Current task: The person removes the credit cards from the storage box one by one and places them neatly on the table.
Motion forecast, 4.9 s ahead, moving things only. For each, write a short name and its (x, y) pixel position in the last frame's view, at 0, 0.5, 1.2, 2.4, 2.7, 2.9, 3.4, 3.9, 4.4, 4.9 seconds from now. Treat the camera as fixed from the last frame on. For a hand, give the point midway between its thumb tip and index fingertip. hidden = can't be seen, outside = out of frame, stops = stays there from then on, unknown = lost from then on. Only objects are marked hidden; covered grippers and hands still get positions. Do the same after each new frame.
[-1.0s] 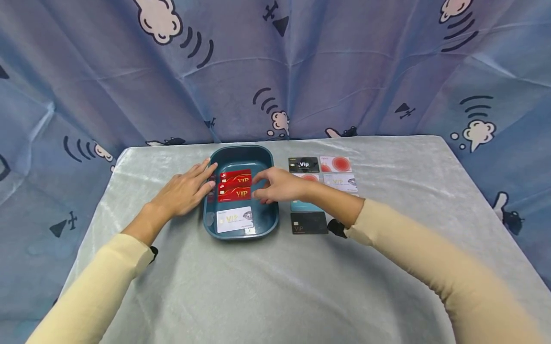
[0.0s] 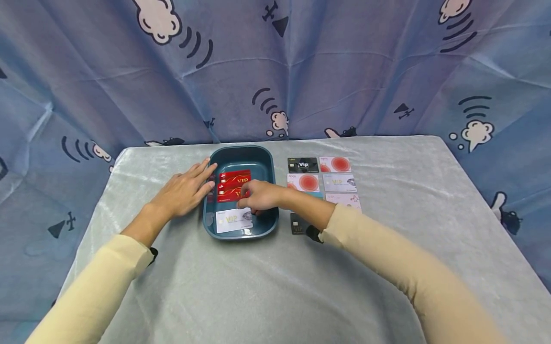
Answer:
white VIP card: (234, 220) (232, 220) (232, 220) (230, 219) (232, 218) (237, 215) (257, 203) (278, 195) (313, 199) (337, 212)
right hand: (248, 203) (246, 202) (247, 203) (247, 202) (247, 202) (252, 201) (275, 191) (298, 183) (332, 187) (354, 200)

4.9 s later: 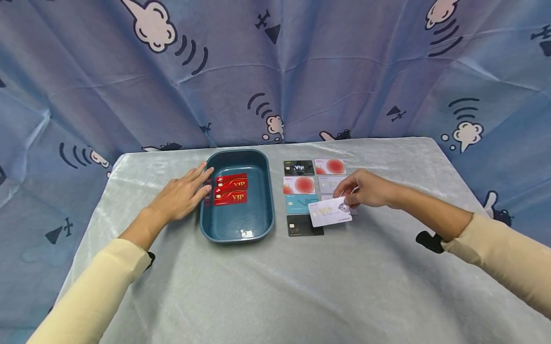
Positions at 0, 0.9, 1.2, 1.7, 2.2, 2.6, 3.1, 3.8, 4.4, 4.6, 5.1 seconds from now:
white VIP card: (330, 212) (348, 225) (347, 225) stops
right hand: (348, 201) (367, 217) (365, 217) (366, 217) (349, 189) (308, 160) (267, 164) (252, 174) (246, 178) stops

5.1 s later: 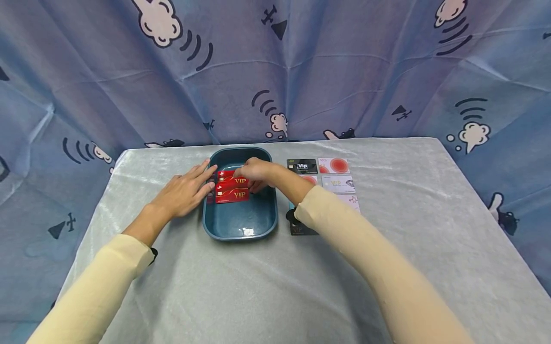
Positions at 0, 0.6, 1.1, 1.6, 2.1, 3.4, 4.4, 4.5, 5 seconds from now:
red VIP card: (232, 193) (232, 191) (232, 191) (231, 190) (233, 191) (263, 188) (300, 228) (302, 232) (311, 246)
right hand: (248, 175) (249, 176) (248, 178) (249, 177) (250, 177) (282, 176) (321, 215) (323, 219) (331, 234)

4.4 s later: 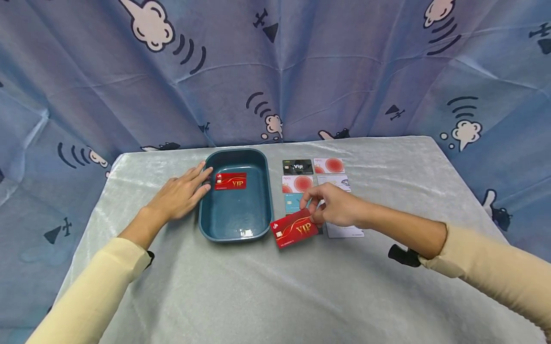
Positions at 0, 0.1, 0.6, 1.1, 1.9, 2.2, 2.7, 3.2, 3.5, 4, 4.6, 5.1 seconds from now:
red VIP card: (294, 227) (297, 231) (307, 245) (307, 248) stops
right hand: (315, 215) (318, 219) (326, 234) (330, 239) (325, 232) (312, 210) (283, 180) (260, 162) (256, 162) (254, 162) (249, 166) (247, 166)

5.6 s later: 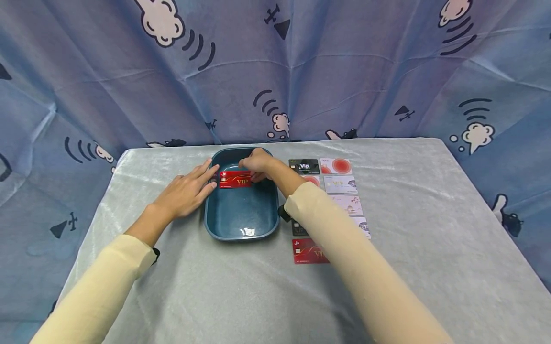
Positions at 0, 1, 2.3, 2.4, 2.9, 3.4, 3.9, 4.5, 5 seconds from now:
red VIP card: (235, 180) (234, 180) (232, 178) (232, 178) (236, 177) (240, 173) (255, 178) (284, 199) (312, 218)
right hand: (253, 164) (254, 163) (253, 169) (253, 169) (253, 166) (259, 164) (274, 166) (305, 186) (333, 206)

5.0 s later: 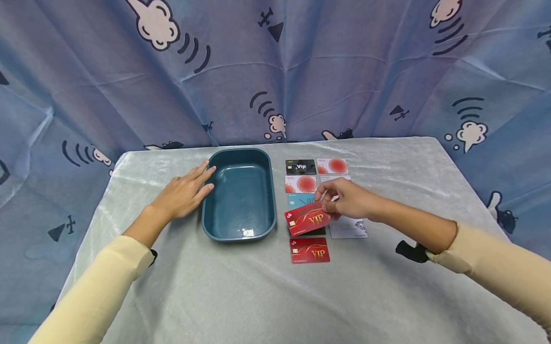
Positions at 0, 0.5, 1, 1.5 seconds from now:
red VIP card: (307, 218) (332, 233) (348, 243) (354, 251)
right hand: (329, 205) (351, 221) (367, 234) (375, 242)

